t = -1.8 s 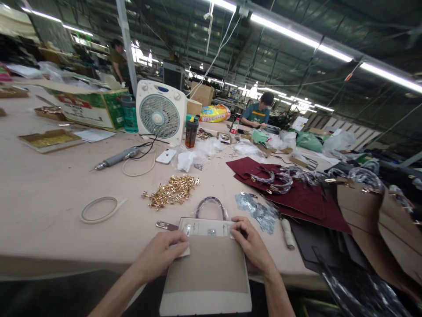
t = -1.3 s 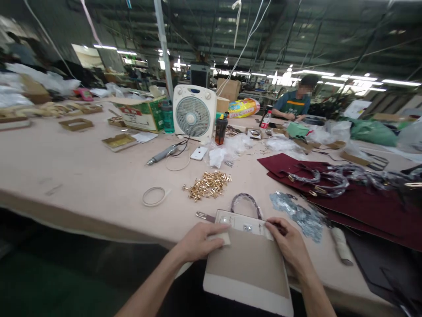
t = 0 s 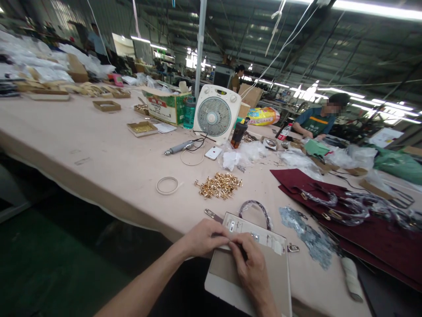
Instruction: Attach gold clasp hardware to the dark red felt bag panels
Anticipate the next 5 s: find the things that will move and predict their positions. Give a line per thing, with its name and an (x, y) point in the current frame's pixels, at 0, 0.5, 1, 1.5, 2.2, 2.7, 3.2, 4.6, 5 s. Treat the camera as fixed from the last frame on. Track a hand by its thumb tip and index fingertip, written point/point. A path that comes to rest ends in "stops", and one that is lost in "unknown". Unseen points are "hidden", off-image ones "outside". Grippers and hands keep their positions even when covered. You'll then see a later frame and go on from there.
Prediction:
left hand: (228, 242)/(232, 245) (228, 239)/(228, 244) (231, 238)/(229, 243) (232, 237)/(228, 244) (231, 238)/(229, 244) (232, 243)/(235, 242) (227, 249)/(233, 214) (223, 244)/(227, 247) (223, 245)/(226, 248)
right hand: (234, 244)/(229, 246) (236, 249)/(231, 247) (263, 255)/(258, 255) (260, 231)/(257, 235) (255, 229)/(257, 221) (259, 224)/(256, 221) (254, 237)/(251, 229) (229, 246)/(225, 244) (229, 246)/(225, 249)

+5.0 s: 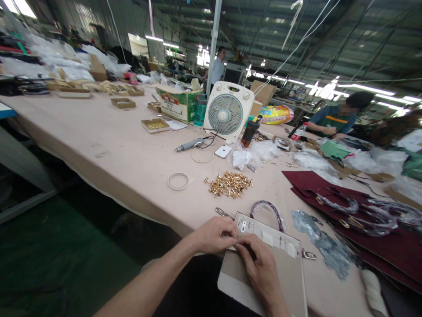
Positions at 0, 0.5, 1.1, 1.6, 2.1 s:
left hand: (234, 243)/(237, 247) (235, 244)/(236, 243) (234, 236)/(236, 240) stops
right hand: (240, 245)/(236, 247) (237, 255)/(236, 248) (263, 244)/(259, 247) (251, 223)/(247, 226) (250, 221)/(246, 225)

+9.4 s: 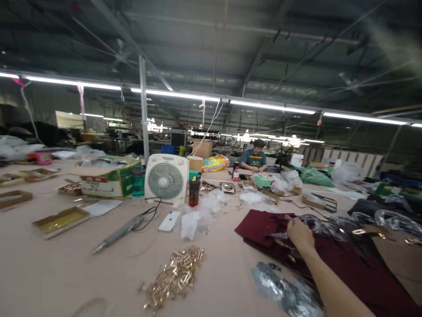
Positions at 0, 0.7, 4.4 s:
dark red felt bag panel with handle: (290, 240) hidden outside

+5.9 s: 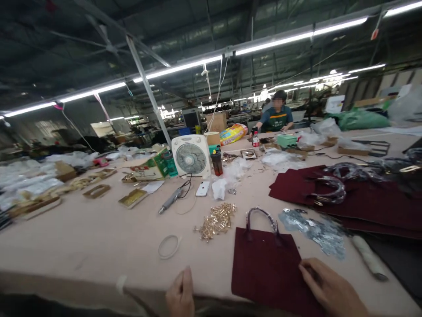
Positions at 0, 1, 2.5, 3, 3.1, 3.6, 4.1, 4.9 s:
right hand: (301, 271)/(301, 267) (282, 246)/(285, 238) (286, 245)/(284, 235) (285, 246)/(283, 238) (285, 246)/(283, 238) (286, 245)/(282, 237) (269, 237)/(269, 230) (256, 243)/(255, 241)

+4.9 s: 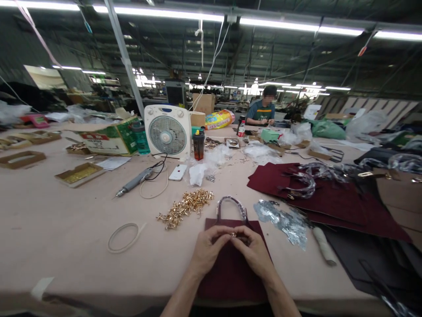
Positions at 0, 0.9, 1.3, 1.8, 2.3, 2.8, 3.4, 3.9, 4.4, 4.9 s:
small gold clasp: (233, 234) (229, 232) (235, 230) (235, 230) (235, 234) (235, 232) (242, 229) (241, 230) stops
left hand: (230, 235)/(233, 231) (226, 229)/(227, 230) (233, 239)/(235, 227) (235, 241)/(237, 229) (233, 242)/(237, 233) (234, 241)/(236, 232) (210, 225)/(209, 216) (219, 221)/(213, 213) (219, 233)/(221, 228) (218, 233)/(220, 227)
right hand: (232, 237)/(231, 234) (235, 234)/(233, 237) (237, 230)/(236, 233) (236, 235)/(233, 230) (237, 235)/(233, 234) (237, 234)/(233, 233) (246, 224)/(244, 223) (244, 229)/(242, 225) (245, 232)/(242, 227) (244, 235)/(242, 227)

